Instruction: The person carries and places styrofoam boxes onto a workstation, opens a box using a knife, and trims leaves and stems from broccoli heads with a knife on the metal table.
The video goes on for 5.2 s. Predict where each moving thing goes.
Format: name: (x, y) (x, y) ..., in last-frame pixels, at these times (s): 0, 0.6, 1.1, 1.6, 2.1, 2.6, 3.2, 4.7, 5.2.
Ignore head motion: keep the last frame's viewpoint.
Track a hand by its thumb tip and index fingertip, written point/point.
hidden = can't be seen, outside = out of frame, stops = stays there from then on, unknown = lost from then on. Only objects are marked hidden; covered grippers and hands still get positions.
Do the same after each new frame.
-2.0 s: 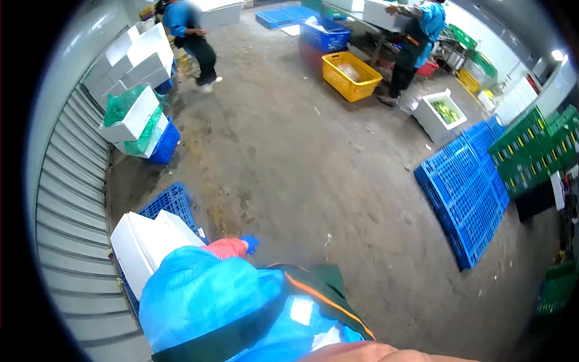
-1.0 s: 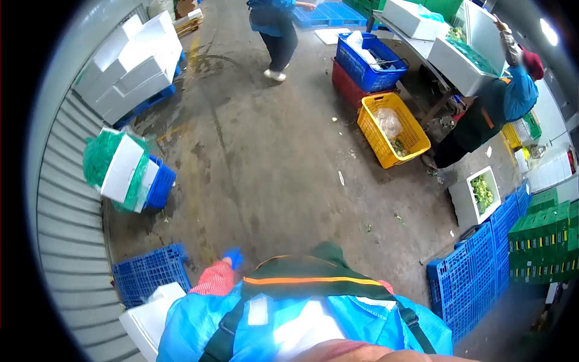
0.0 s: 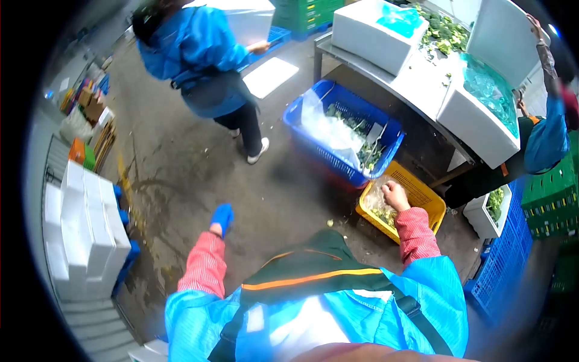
white foam box with green plastic liner: (380, 34) (378, 29) (379, 38) (362, 65) (356, 158) (317, 171) (313, 161) (299, 140) (277, 125)
left hand: (230, 208)/(232, 214) (342, 18)/(330, 10) (333, 31)/(330, 28) (343, 37)/(342, 39) (336, 97)/(348, 93) (353, 105)/(367, 106) (381, 126)/(397, 129) (334, 144)/(341, 149) (297, 125)/(295, 129)
right hand: (383, 185)/(384, 187) (410, 40)/(418, 50) (408, 57)/(410, 60) (375, 101)/(386, 104) (319, 230)/(337, 236) (243, 215)/(249, 230) (232, 183)/(229, 190) (239, 159)/(239, 163) (229, 156)/(231, 162)

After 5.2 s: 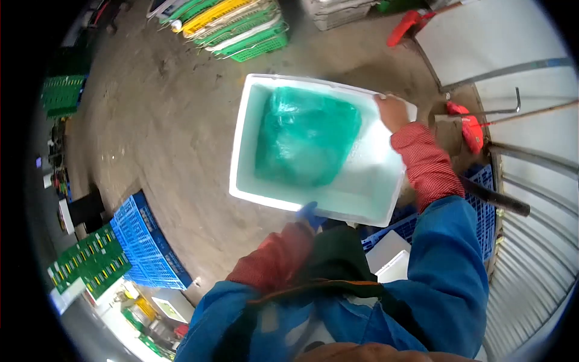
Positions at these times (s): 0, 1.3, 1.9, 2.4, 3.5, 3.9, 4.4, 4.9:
white foam box with green plastic liner: (318, 149) (384, 283) hidden hidden hidden hidden hidden hidden
empty white foam box: (391, 255) (391, 255) (422, 354) (423, 350) outside hidden outside outside
left hand: (308, 196)/(312, 196) (396, 331)/(402, 333) outside (437, 349)/(444, 331) unknown
right hand: (378, 99)/(373, 92) (286, 330)/(285, 327) (276, 343)/(275, 338) outside unknown

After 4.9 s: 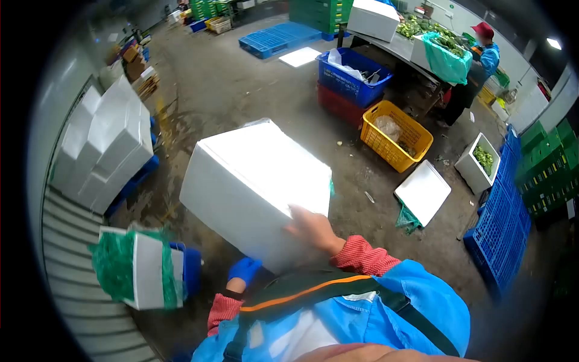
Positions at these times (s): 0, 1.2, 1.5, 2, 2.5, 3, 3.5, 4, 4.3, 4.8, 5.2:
empty white foam box: (258, 192) (264, 23) (278, 14) (301, 3) (329, 1) (353, 2) (374, 14) (378, 22) stops
left hand: (260, 261)/(254, 265) (223, 42)/(223, 45) (249, 30)/(246, 32) (275, 23)/(273, 23) (312, 7)/(311, 5) (337, 6)/(337, 4) (363, 20)/(363, 20) (365, 30)/(365, 32) (357, 28)/(353, 30) (348, 16)/(349, 17) (365, 9)/(367, 11)
right hand: (288, 230)/(291, 207) (270, 47)/(265, 41) (281, 33)/(277, 28) (302, 13)/(303, 11) (333, 35)/(335, 37) (350, 30)/(351, 32) (332, 36)/(331, 38) (342, 21)/(341, 23) (339, 23)/(337, 26) (333, 30)/(332, 32) (346, 11)/(347, 12)

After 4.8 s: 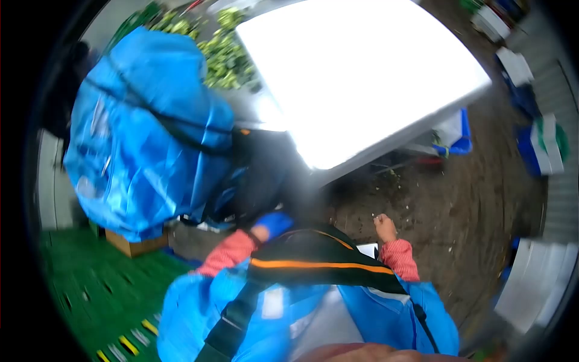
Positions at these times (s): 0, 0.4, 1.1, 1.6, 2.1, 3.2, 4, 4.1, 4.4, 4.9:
sealed white foam box with lid: (362, 81) (362, 81) (344, 99) (362, 58) (368, 57) (357, 57) (362, 64) (357, 61) (361, 55) (439, 57)
curved knife with pale handle: (170, 113) (170, 113) (170, 113) (170, 113) (170, 113) (170, 113) (169, 112) (166, 115) (153, 94) (457, 76)
left hand: (287, 226)/(287, 224) (287, 153)/(286, 144) (300, 189)/(274, 135) (332, 113)/(311, 71) (313, 117)/(296, 100) (238, 99)/(241, 100) (164, 123)/(158, 123) (163, 124)/(162, 125) (164, 97)/(167, 101) (428, 85)/(428, 69)
right hand: (374, 218)/(376, 219) (390, 186)/(389, 181) (403, 178)/(412, 147) (419, 109)/(424, 98) (421, 107)/(418, 97) (420, 103)/(419, 95) (421, 111)/(431, 103) (410, 102)/(424, 96) (413, 103)/(425, 98) (460, 114)/(465, 101)

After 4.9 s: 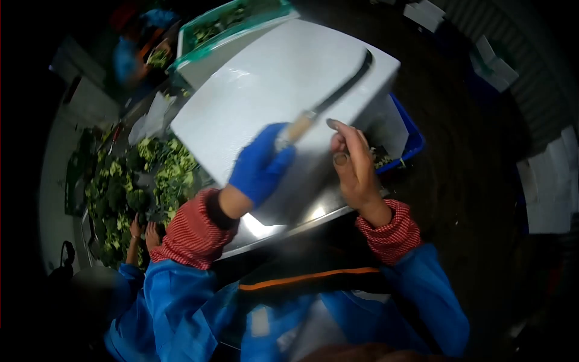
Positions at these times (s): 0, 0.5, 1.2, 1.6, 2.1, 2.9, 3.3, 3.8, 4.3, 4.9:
sealed white foam box with lid: (285, 113) (325, 119) (326, 117) (312, 136) (272, 184) (272, 184) (272, 184) (317, 109) (313, 97) (280, 107)
curved knife with pale handle: (318, 109) (424, 122) (406, 126) (370, 178) (338, 220) (291, 291) (374, 227) (411, 53) (399, 53) (381, 53)
left hand: (287, 151)/(284, 131) (284, 154)/(273, 119) (289, 152)/(274, 121) (248, 155)/(224, 128) (230, 277)/(210, 257) (224, 267)/(207, 252) (264, 252)/(237, 245) (320, 181)/(309, 149) (301, 193)/(283, 168) (282, 179)/(265, 131)
right hand: (331, 153)/(335, 131) (412, 121)/(405, 120) (392, 126)/(386, 128) (359, 173)/(353, 176) (332, 213)/(328, 213) (289, 276)/(286, 276) (370, 222)/(365, 217) (405, 60)/(402, 60) (388, 58)/(375, 68) (357, 64)/(354, 69)

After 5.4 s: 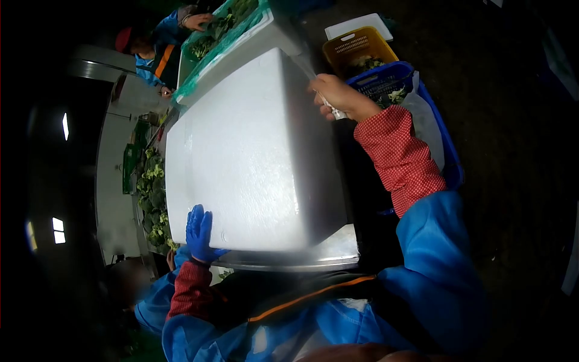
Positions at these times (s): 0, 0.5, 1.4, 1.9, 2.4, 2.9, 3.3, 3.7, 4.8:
sealed white foam box with lid: (252, 156) (244, 161) (229, 182) (229, 182) (222, 181) (224, 170) (230, 168) (235, 166) (224, 175)
curved knife with pale handle: (317, 86) (345, 198) (267, 305) (186, 239) (160, 197) (186, 155) (185, 150) (183, 156) (185, 233)
left hand: (232, 245)/(208, 213) (232, 243)/(207, 213) (272, 314)/(252, 286) (195, 259)/(197, 241) (162, 197)/(168, 195) (187, 158)/(193, 158) (187, 153)/(191, 153) (185, 157)/(188, 160) (185, 238)/(191, 237)
right hand: (311, 83)/(310, 91) (341, 193)/(337, 204) (264, 309)/(264, 290) (220, 261)/(214, 237) (223, 195)/(221, 179) (227, 197)/(229, 189) (229, 197)/(232, 190) (234, 196)/(237, 188) (229, 196)/(235, 190)

